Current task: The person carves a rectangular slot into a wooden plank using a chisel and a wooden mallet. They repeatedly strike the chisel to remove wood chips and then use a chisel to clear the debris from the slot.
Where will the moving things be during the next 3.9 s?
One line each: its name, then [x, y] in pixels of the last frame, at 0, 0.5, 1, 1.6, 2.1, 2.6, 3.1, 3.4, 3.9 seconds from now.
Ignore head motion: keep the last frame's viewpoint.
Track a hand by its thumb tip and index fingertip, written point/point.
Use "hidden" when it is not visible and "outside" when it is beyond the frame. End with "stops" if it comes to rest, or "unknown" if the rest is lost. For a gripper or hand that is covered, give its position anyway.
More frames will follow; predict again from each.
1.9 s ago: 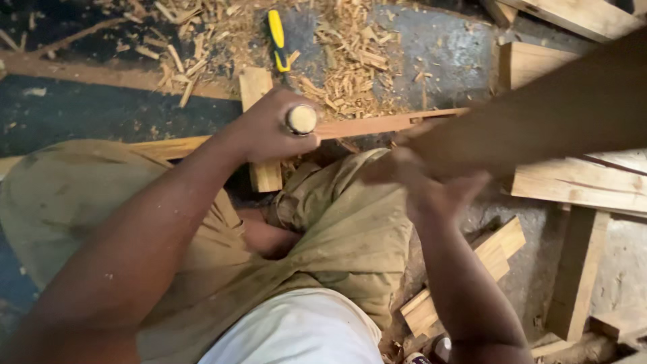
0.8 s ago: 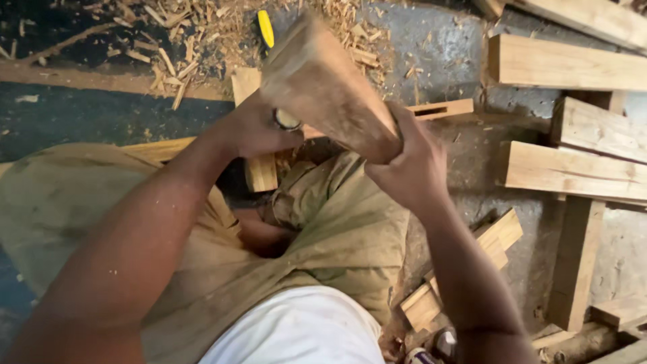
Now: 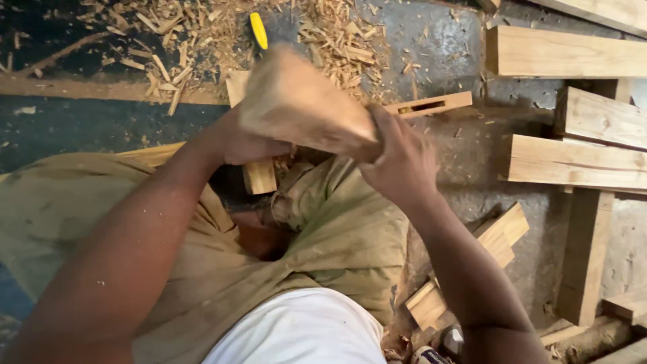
wooden mallet: [308, 109] [393, 175] [392, 173] [393, 175] [487, 142] [344, 115] [403, 85] [340, 116] [378, 79]
wooden-handled chisel with metal ring: [285, 123] [295, 124] [254, 95] [293, 97] [298, 107] [295, 116] [293, 125] stops
left hand: [295, 143]/[294, 131] [312, 140]/[310, 115] [289, 107]/[268, 98] [313, 112]/[299, 104] [315, 128]/[308, 119] [310, 139]/[310, 125] [304, 145]/[299, 133] [305, 142]/[300, 132] [300, 145]/[301, 128]
right hand: [362, 146]/[376, 107] [388, 219]/[396, 197] [385, 211]/[395, 188] [387, 212]/[397, 190] [416, 155]/[446, 113] [386, 151]/[402, 111] [388, 154]/[416, 105] [385, 153]/[398, 118] [383, 157]/[403, 112]

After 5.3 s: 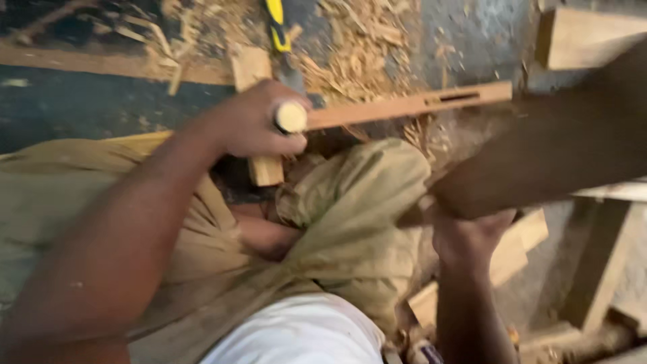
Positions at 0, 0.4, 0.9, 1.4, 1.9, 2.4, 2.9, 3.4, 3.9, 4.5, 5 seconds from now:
wooden mallet: [546, 152] [359, 129] [412, 180] [405, 175] [406, 174] [496, 108] [335, 92] [437, 67] [530, 95] [426, 178] [407, 168]
wooden-handled chisel with metal ring: [289, 117] [280, 132] [217, 132] [240, 66] [279, 85] [297, 92] [294, 102] [292, 112] [295, 113] [287, 120] [279, 133]
left hand: [299, 150]/[295, 135] [294, 153]/[298, 129] [262, 159]/[255, 144] [294, 83]/[263, 83] [315, 100]/[286, 102] [318, 115]/[304, 108] [319, 133]/[314, 109] [311, 135]/[300, 122] [314, 136]/[302, 123] [313, 144]/[297, 131] [296, 153]/[295, 141]
right hand: [425, 196]/[454, 169] [389, 188]/[414, 142] [401, 223]/[403, 203] [392, 216]/[396, 194] [392, 215]/[402, 196] [413, 145]/[451, 100] [400, 143]/[407, 101] [397, 152]/[431, 107] [380, 156]/[404, 132] [406, 221]/[421, 195] [399, 215]/[414, 182]

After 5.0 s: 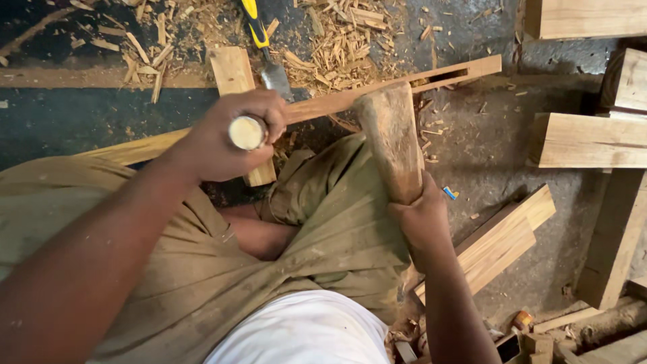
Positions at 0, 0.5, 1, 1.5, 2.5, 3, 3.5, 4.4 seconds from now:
wooden mallet: [396, 157] [412, 157] [415, 152] [412, 158] [414, 158] [412, 144] [412, 137] [476, 83]
wooden-handled chisel with metal ring: [250, 131] [336, 84] [357, 67] [243, 104] [256, 77] [235, 65] [182, 0] [257, 63]
left hand: [270, 151]/[267, 139] [323, 109]/[332, 99] [339, 101]/[345, 93] [271, 134]/[272, 121] [256, 122]/[244, 73] [271, 104]/[242, 72] [233, 29]/[218, 19] [287, 85]/[275, 75]
right hand: [390, 206]/[404, 170] [395, 200]/[408, 169] [397, 199]/[408, 168] [396, 197]/[408, 168] [397, 194]/[407, 165] [396, 186]/[404, 161] [397, 186]/[405, 164] [392, 138]/[407, 119]

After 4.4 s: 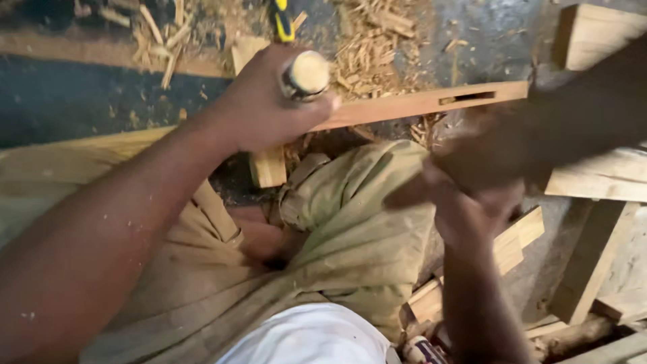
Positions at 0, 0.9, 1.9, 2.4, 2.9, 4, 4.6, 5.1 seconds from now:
wooden mallet: [536, 136] [478, 113] [425, 197] [418, 196] [420, 205] [433, 185] [433, 184] [429, 180]
wooden-handled chisel with metal ring: [304, 77] [299, 125] [263, 139] [238, 146] [222, 111] [205, 134] [232, 145] [208, 142]
left hand: [335, 106]/[321, 91] [323, 145]/[312, 129] [295, 150]/[298, 136] [292, 164]/[281, 159] [250, 131]/[250, 119] [254, 114]/[230, 123] [259, 147]/[248, 138] [240, 149]/[230, 140]
right hand: [434, 174]/[453, 157] [410, 185]/[456, 143] [416, 246]/[428, 214] [410, 243]/[425, 208] [407, 247]/[423, 214] [417, 229]/[426, 206] [418, 228]/[428, 204] [414, 225]/[424, 202]

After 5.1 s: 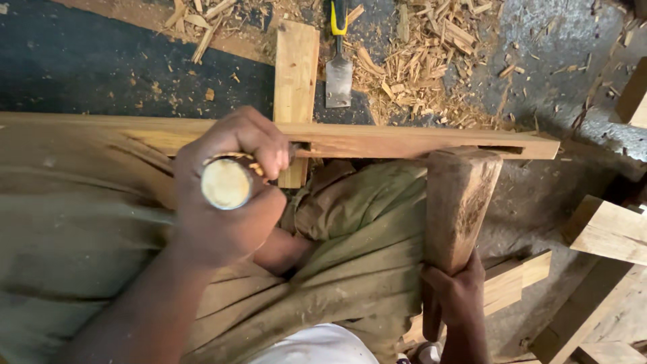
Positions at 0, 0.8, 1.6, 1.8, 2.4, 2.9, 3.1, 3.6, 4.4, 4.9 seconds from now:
wooden mallet: [455, 222] [534, 232] outside [428, 189] [411, 184] [433, 166] [465, 237] [457, 217] [455, 209] [458, 210]
wooden-handled chisel with metal ring: [241, 177] [284, 167] [327, 166] [317, 167] [319, 168] [267, 164] [335, 174] [199, 169] [262, 188] [272, 184]
left hand: [274, 187]/[267, 181] [312, 181]/[312, 173] [338, 182]/[342, 171] [331, 185]/[336, 170] [333, 187]/[334, 172] [306, 184]/[301, 169] [344, 176]/[349, 156] [260, 185]/[245, 175] [295, 196]/[289, 192] [303, 189]/[293, 185]
right hand: [429, 266]/[444, 242] [457, 292]/[473, 258] [534, 357]/[556, 310] [452, 293]/[496, 261] [432, 290]/[473, 257] [445, 269]/[482, 245] [424, 284]/[435, 272] [424, 268]/[428, 263] stops

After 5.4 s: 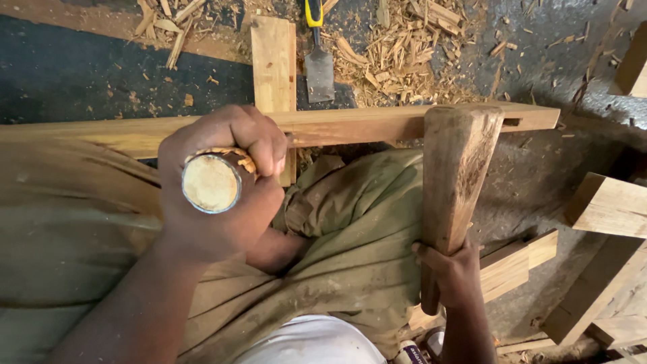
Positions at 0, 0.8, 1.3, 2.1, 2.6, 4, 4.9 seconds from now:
wooden mallet: [453, 192] [453, 189] [446, 194] [377, 136] [430, 207] [427, 195] [499, 158]
wooden-handled chisel with metal ring: [224, 176] [234, 180] [256, 164] [266, 185] [233, 150] [225, 76] [279, 134]
left hand: [272, 179]/[258, 178] [281, 180]/[268, 180] [297, 173]/[291, 170] [308, 179]/[309, 172] [277, 159]/[266, 163] [222, 52]/[197, 21] [319, 147]/[317, 137]
right hand: [419, 247]/[424, 240] [420, 246]/[423, 243] [419, 245]/[426, 234] [465, 242]/[505, 202] [411, 261]/[413, 249] [407, 252]/[412, 235] [486, 251]/[580, 206]

